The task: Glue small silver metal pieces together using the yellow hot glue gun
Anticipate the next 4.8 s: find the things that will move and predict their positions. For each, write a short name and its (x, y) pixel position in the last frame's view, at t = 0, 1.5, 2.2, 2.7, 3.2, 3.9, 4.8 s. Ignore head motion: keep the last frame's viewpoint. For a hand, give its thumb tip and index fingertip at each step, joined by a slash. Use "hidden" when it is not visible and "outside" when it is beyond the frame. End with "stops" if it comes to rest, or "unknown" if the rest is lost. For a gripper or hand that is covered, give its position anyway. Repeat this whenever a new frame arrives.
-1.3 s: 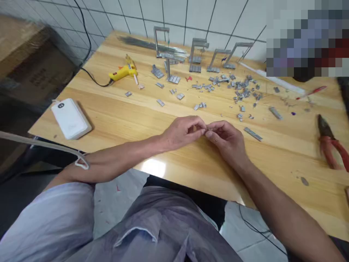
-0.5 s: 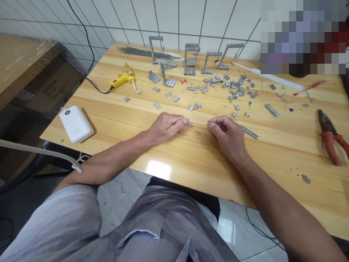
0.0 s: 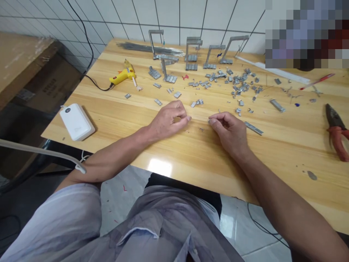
tiny silver metal piece: (201, 130) (201, 130) (201, 130) (201, 130) (203, 126) (206, 121) (207, 132)
left hand: (190, 118)/(183, 124) (190, 120)/(192, 119) (187, 115)/(175, 122) (186, 111)/(190, 112) (199, 130)/(201, 131) (208, 125)/(204, 121) (210, 137)/(206, 132)
right hand: (211, 121)/(209, 123) (287, 95)/(289, 90) (306, 86)/(300, 81) (253, 107)/(250, 116) (212, 136)/(211, 134) (205, 123)/(207, 123) (205, 132)/(208, 132)

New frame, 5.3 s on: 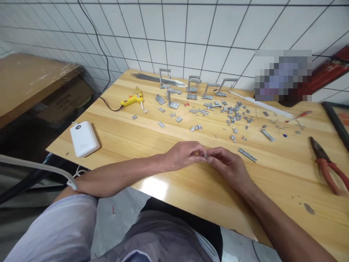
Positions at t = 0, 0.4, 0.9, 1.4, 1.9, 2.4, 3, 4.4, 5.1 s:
tiny silver metal piece: (207, 157) (206, 158) (208, 154) (209, 151) (206, 152) (206, 152) (206, 154) (210, 149) (210, 148)
flat rectangular silver metal piece: (193, 129) (193, 129) (192, 128) (196, 150) (196, 146) (197, 152) stops
left hand: (204, 159)/(204, 157) (207, 163)/(200, 156) (189, 130)/(189, 132) (193, 147)/(191, 151) (195, 148)/(194, 144) (197, 155)/(198, 148) (196, 154)/(196, 153) (193, 132)/(182, 140) (132, 98)/(128, 93)
right hand: (206, 158)/(204, 156) (207, 158)/(205, 160) (215, 152)/(209, 152) (210, 153)/(206, 150) (210, 154)/(205, 151) (207, 155)/(206, 152) (209, 156)/(206, 154) (210, 152)/(210, 150) (207, 151)/(209, 147)

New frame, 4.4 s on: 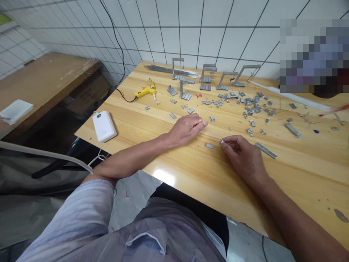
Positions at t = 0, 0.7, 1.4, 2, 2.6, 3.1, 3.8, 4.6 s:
yellow hot glue gun: (146, 91) (146, 90) (172, 81) (197, 123) (197, 127) stops
tiny silver metal piece: (222, 142) (223, 140) (230, 134) (236, 131) (233, 135) (233, 136) (225, 142) (227, 138)
left hand: (206, 122)/(194, 130) (146, 90)/(141, 84) (175, 88)/(173, 88) (204, 135)/(199, 135) (205, 140)/(198, 139) stops
right hand: (222, 144)/(223, 142) (220, 143)/(222, 139) (229, 137)/(230, 133) (236, 133)/(235, 129) (230, 138)/(230, 134) (231, 138)/(232, 134) (229, 148)/(225, 143) (231, 141)/(227, 141)

